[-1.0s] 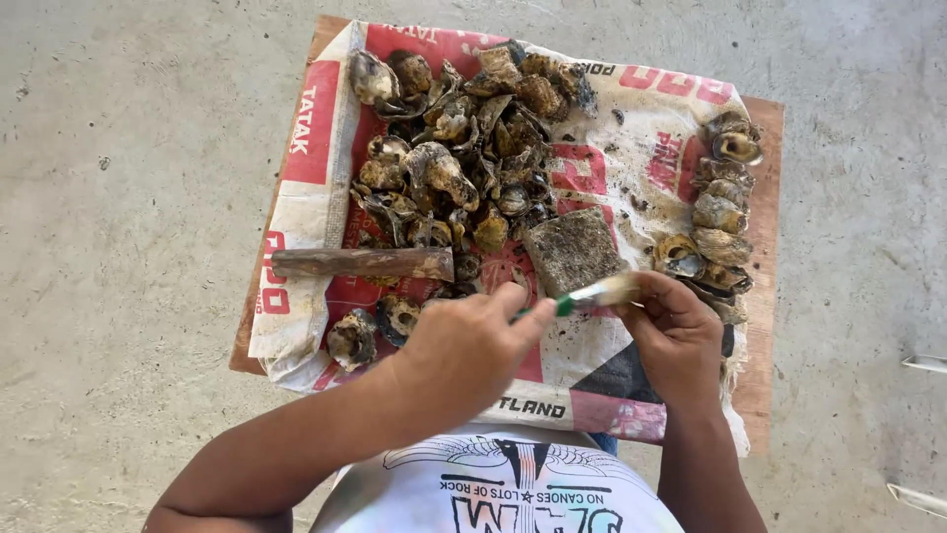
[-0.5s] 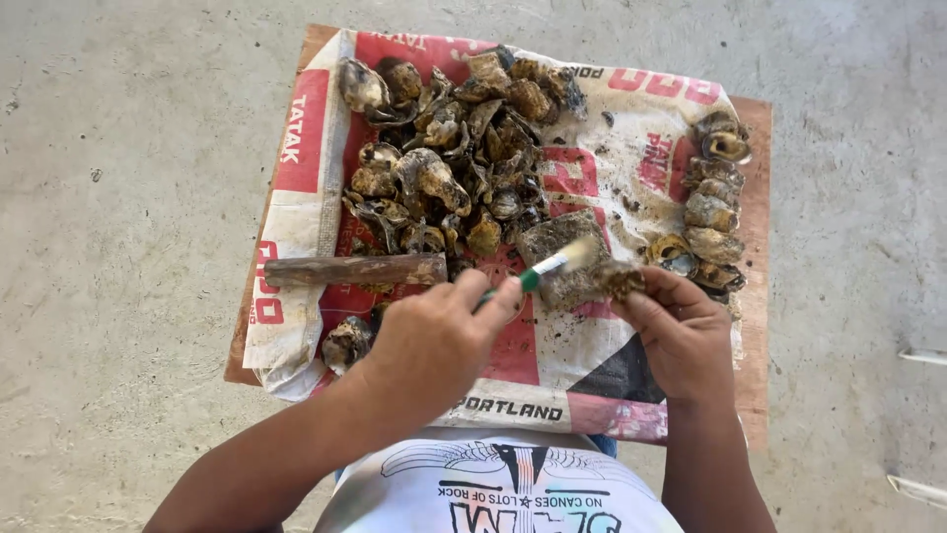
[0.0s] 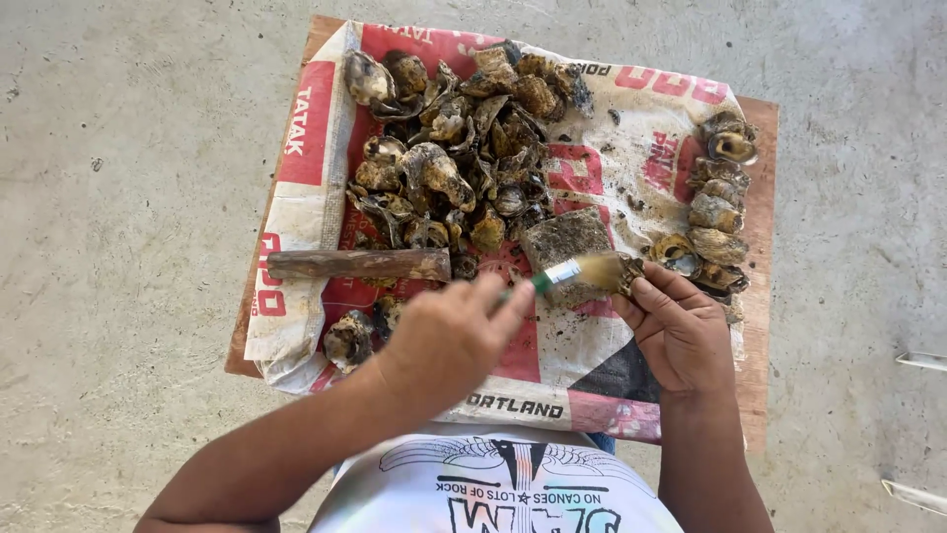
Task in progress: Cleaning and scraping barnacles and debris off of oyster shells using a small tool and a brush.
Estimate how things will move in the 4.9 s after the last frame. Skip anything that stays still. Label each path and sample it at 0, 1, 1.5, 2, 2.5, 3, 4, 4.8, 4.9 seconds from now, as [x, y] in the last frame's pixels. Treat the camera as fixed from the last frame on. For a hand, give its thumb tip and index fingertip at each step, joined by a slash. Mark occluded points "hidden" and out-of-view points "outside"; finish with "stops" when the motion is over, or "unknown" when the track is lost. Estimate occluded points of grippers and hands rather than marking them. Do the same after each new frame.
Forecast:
green-handled paintbrush: [539, 283] [520, 276] [561, 309] [538, 271] [550, 297] [551, 282] [526, 303] [513, 301] [500, 296]
small oyster shell with white interior: [626, 272] [615, 273] [624, 275] [620, 276] [634, 283] [625, 282] [796, 296] [718, 298] [718, 298]
left hand: [495, 315]/[520, 284] [487, 307]/[504, 275] [505, 342]/[541, 305] [487, 315]/[518, 272] [492, 321]/[525, 297] [505, 316]/[527, 283] [476, 335]/[488, 303] [466, 333]/[480, 300] [460, 327]/[472, 295]
right hand: [651, 287]/[644, 268] [627, 294]/[632, 276] [651, 292]/[642, 273] [653, 291]/[647, 271] [662, 290]/[653, 270] [629, 297]/[632, 271] [807, 316]/[822, 295] [748, 309]/[753, 290] [753, 302]/[760, 283]

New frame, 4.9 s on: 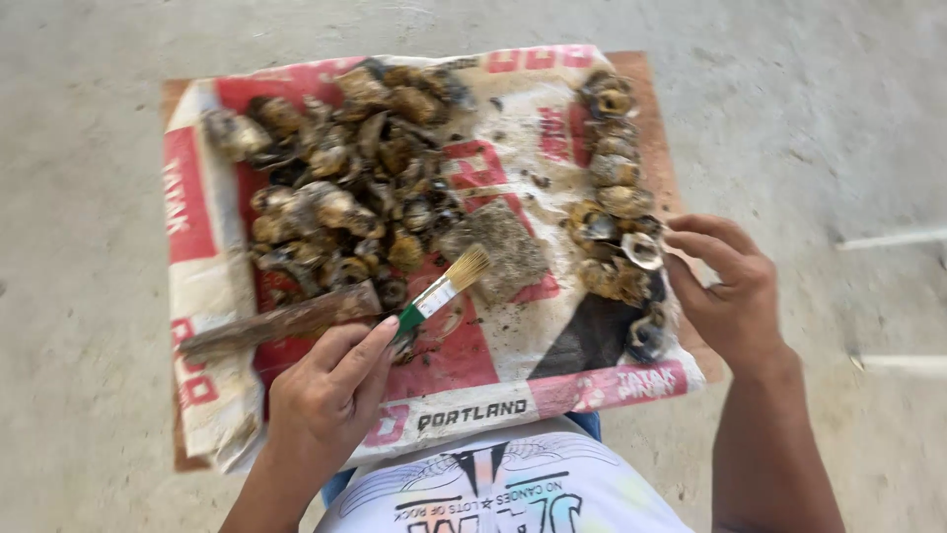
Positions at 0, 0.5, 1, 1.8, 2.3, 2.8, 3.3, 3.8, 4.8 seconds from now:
green-handled paintbrush: [408, 318] [225, 321] [200, 329] [226, 251] stops
large elongated mottled oyster shell: [334, 209] [334, 209] [355, 189] [498, 221] [486, 243] [494, 252] [501, 255] [490, 271] [488, 276]
left hand: [391, 355]/[392, 321] [243, 357]/[225, 326] [225, 364]/[205, 334] [267, 308]/[262, 278] [487, 273]/[469, 214] [500, 275]/[494, 225] [497, 274]/[493, 228] [495, 288]/[481, 248] [493, 287]/[466, 270]
right hand: [669, 256]/[669, 237] [443, 229]/[430, 205] [384, 210]/[379, 182] [509, 250]/[506, 218] [501, 272]/[505, 214] [523, 260]/[525, 242] [531, 268]/[538, 248] [526, 280]/[530, 264] [524, 303]/[522, 289]

